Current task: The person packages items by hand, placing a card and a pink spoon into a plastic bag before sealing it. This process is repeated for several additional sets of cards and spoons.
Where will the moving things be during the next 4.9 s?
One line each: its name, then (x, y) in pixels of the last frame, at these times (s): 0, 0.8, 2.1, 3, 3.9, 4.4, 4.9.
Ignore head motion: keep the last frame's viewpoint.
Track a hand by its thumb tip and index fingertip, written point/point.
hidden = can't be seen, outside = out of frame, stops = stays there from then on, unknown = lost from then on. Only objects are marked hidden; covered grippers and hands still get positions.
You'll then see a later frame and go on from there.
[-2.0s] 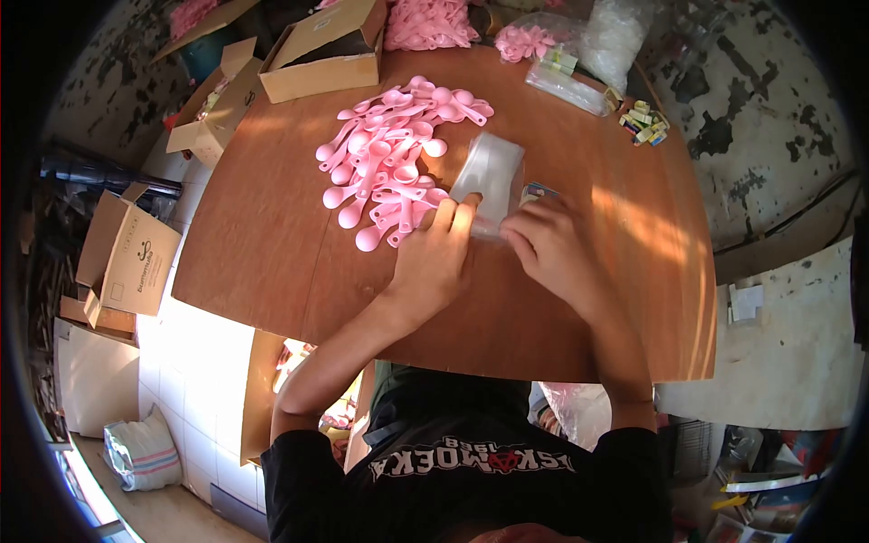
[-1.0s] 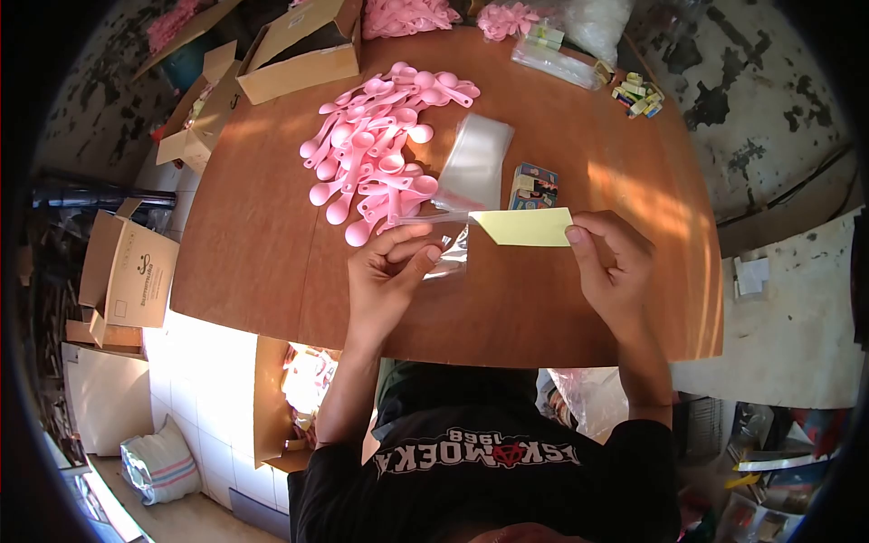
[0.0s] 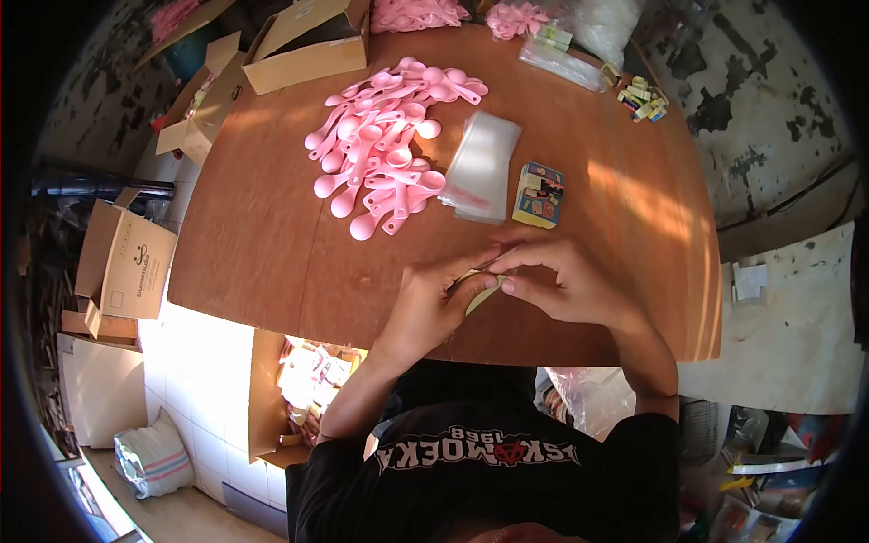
clear plastic bag: (478, 285) (414, 281) (405, 295) (419, 394) (450, 427) (441, 423) (451, 408)
yellow-backed printed card: (481, 292) (384, 315) (366, 315) (376, 467) (395, 482) (404, 490) (411, 471)
pink plastic spoon: hidden hidden (438, 250) (427, 378) (450, 432) (446, 425) (451, 409)
left hand: (489, 280)/(493, 247) (422, 293)/(411, 254) (416, 301)/(412, 249) (418, 367)/(426, 341) (438, 419)/(457, 410) (431, 402)/(445, 380) (440, 396)/(444, 383)
right hand: (509, 286)/(494, 270) (465, 130)/(462, 120) (482, 219)/(480, 206) (431, 364)/(427, 352) (477, 412)/(477, 413) (459, 407)/(463, 402) (467, 382)/(464, 383)

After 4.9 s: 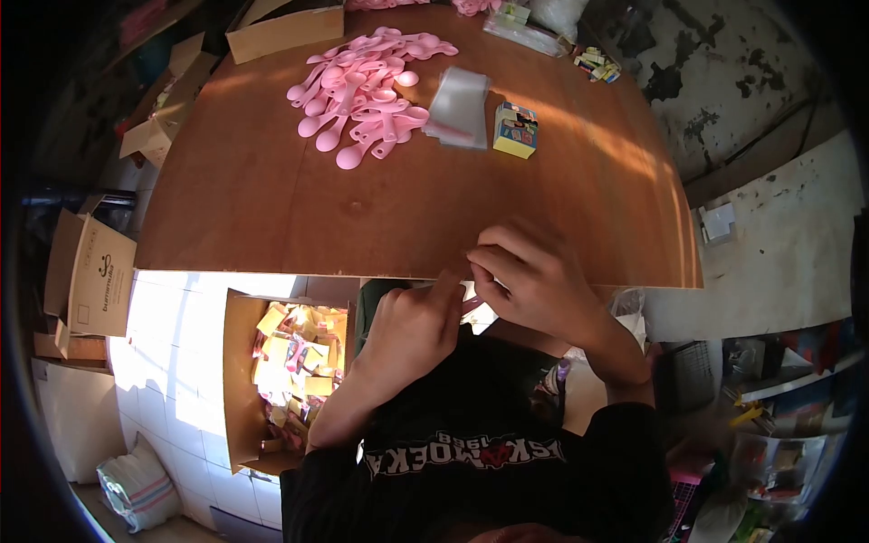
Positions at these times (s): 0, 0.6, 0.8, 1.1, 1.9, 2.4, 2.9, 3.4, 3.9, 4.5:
clear plastic bag: (470, 304) (453, 277) (443, 267) (433, 238) (448, 172) (451, 185) (452, 189) (453, 213) (425, 249) hidden
yellow-backed printed card: (452, 329) (449, 314) (442, 301) (434, 267) (445, 181) (454, 200) (457, 206) (454, 219) (426, 253) hidden
pink plastic spoon: (470, 305) (457, 278) (447, 271) (439, 246) (447, 171) (442, 171) (445, 175) (440, 183) (415, 221) hidden
left hand: (453, 298)/(457, 279) (422, 272)/(425, 235) (410, 263)/(407, 222) (401, 241)/(399, 203) (456, 233)/(408, 155) (460, 196)/(443, 153) (432, 169)/(442, 167) (421, 183)/(438, 176) (416, 253)/(412, 228) (398, 339)/(407, 297)
right hand: (485, 266)/(485, 262) (589, 167)/(580, 176) (629, 116)/(624, 114) (602, 151)/(600, 147) (489, 133)/(480, 123) (477, 159)/(470, 142) (475, 168)/(468, 159) (485, 189)/(472, 182) (458, 232)/(453, 212) (464, 118)/(465, 115)

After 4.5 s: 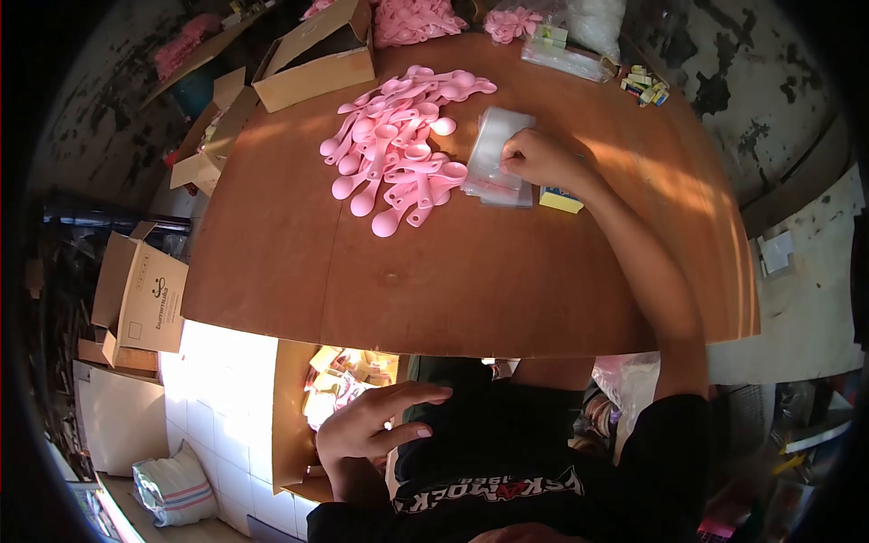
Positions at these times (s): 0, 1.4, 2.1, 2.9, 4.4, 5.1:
clear plastic bag: (498, 157) (441, 279) (452, 315) (401, 314) (481, 317) (476, 316)
yellow-backed printed card: hidden (517, 248) (493, 286) (424, 322) (476, 327) (472, 325)
left hand: (429, 424)/(440, 382) (470, 281)/(463, 251) (488, 306)/(481, 268) (443, 307)/(426, 270) (493, 308)/(476, 271) (483, 307)/(471, 268)
right hand: (506, 172)/(507, 167) (576, 226)/(577, 216) (534, 262)/(536, 250) (460, 156)/(452, 147) (497, 163)/(501, 132) (473, 141)/(475, 131)

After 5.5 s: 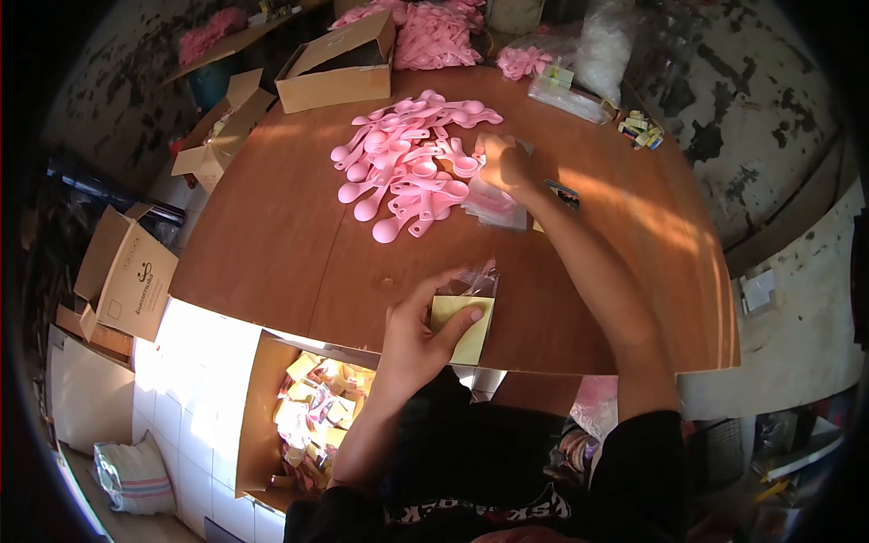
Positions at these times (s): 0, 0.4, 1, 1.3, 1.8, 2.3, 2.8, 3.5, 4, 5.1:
clear plastic bag: (466, 314) (458, 308) (471, 323) (467, 328) (467, 313) (478, 312) (488, 309) (498, 341) (504, 356) (525, 333)
yellow-backed printed card: (462, 329) (454, 322) (464, 337) (464, 337) (463, 333) (470, 338) (482, 344) (489, 375) hidden hidden
pink plastic spoon: (478, 162) (529, 177) (543, 268) (530, 339) (541, 246) (505, 267) (501, 272) (505, 323) (503, 355) (523, 336)
left hand: (477, 310)/(463, 273) (465, 306)/(450, 265) (479, 328)/(465, 279) (482, 326)/(467, 270) (475, 325)/(463, 269) (489, 322)/(473, 262) (502, 321)/(482, 257) (514, 344)/(497, 277) (503, 367)/(509, 326) (526, 358)/(523, 300)
right hand: (486, 166)/(480, 154) (541, 171)/(542, 138) (544, 251)/(533, 209) (522, 324)/(493, 288) (566, 233)/(571, 184) (520, 251)/(534, 210) (515, 253)/(528, 213) (519, 288)/(521, 275) (527, 333)/(530, 320) (541, 315)/(548, 301)

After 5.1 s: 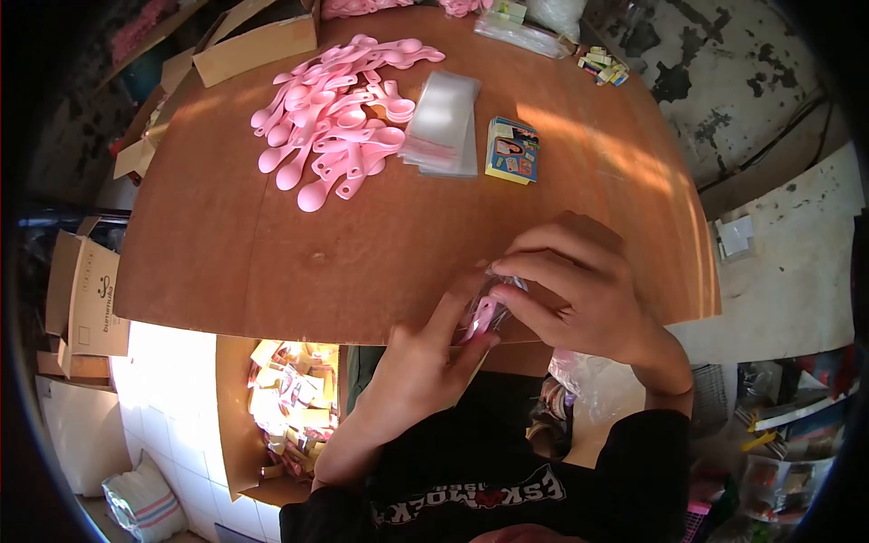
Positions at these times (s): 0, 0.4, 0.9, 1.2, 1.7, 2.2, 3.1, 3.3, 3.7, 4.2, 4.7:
clear plastic bag: (485, 312) (479, 337) (454, 322) (460, 313) (494, 301) (498, 293) (440, 329) (441, 329) (437, 345) (434, 354) (355, 408)
yellow-backed printed card: hidden (459, 390) (446, 372) (455, 356) (484, 338) (513, 316) (443, 356) (444, 357) (440, 368) (435, 367) (354, 414)
pink plastic spoon: (482, 316) (480, 334) (451, 312) (452, 305) (489, 301) (488, 291) (431, 322) (431, 318) (424, 318) (420, 321) (346, 389)
left hand: (489, 337)/(478, 268) (493, 357)/(485, 284) (468, 334)/(443, 260) (475, 324)/(437, 244) (512, 336)/(438, 215) (497, 315)/(464, 214) (417, 319)/(423, 300) (412, 312)/(419, 294) (405, 315)/(415, 292) (397, 334)/(408, 312) (350, 408)/(352, 381)
right hand: (503, 290)/(510, 272) (567, 235)/(564, 242) (631, 169)/(633, 169) (644, 147)/(638, 152) (518, 274)/(506, 249) (537, 251)/(527, 235) (461, 305)/(451, 290) (466, 301)/(459, 283) (472, 304)/(459, 293) (476, 312)/(458, 312) (510, 324)/(502, 294)

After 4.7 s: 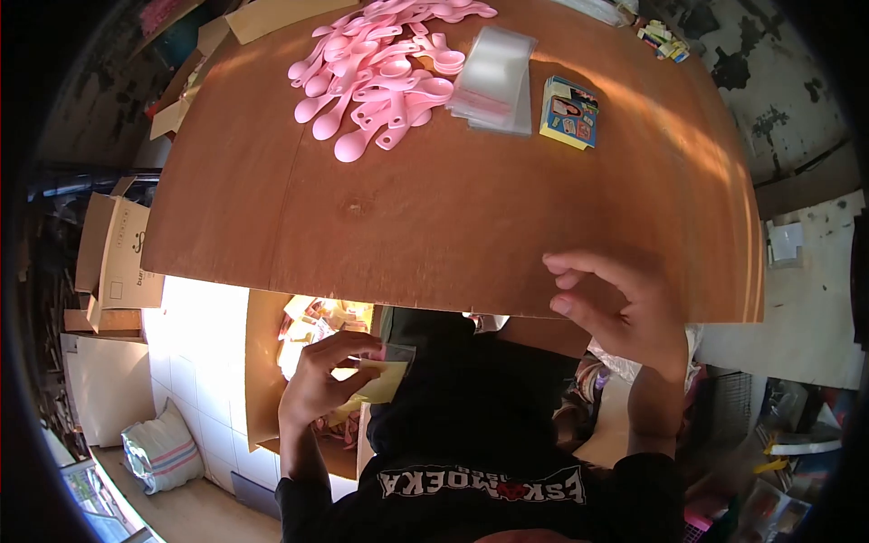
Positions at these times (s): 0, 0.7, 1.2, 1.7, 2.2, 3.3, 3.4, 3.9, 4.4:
clear plastic bag: (492, 77) (497, 73) (464, 249) (440, 251) (434, 245) (442, 266) (441, 266) (424, 292) (434, 287)
yellow-backed printed card: (570, 110) (570, 110) (570, 110) (570, 110) (574, 113) (479, 214) (462, 242) (453, 279) hidden
left hand: (376, 373)/(380, 345) (469, 410)/(492, 372) (452, 284)/(481, 259) (429, 244)/(432, 231) (427, 245)/(434, 226) (450, 250)/(457, 244) (454, 248)/(459, 235) (455, 263)/(460, 222) (464, 287)/(453, 212)
right hand: (559, 303)/(554, 268) (510, 94)/(507, 95) (523, 297)/(514, 286) (586, 159)/(588, 143) (589, 134)/(584, 129) (523, 193)/(518, 173) (507, 223)/(499, 200) (492, 295)/(468, 256) (486, 284)/(479, 272)

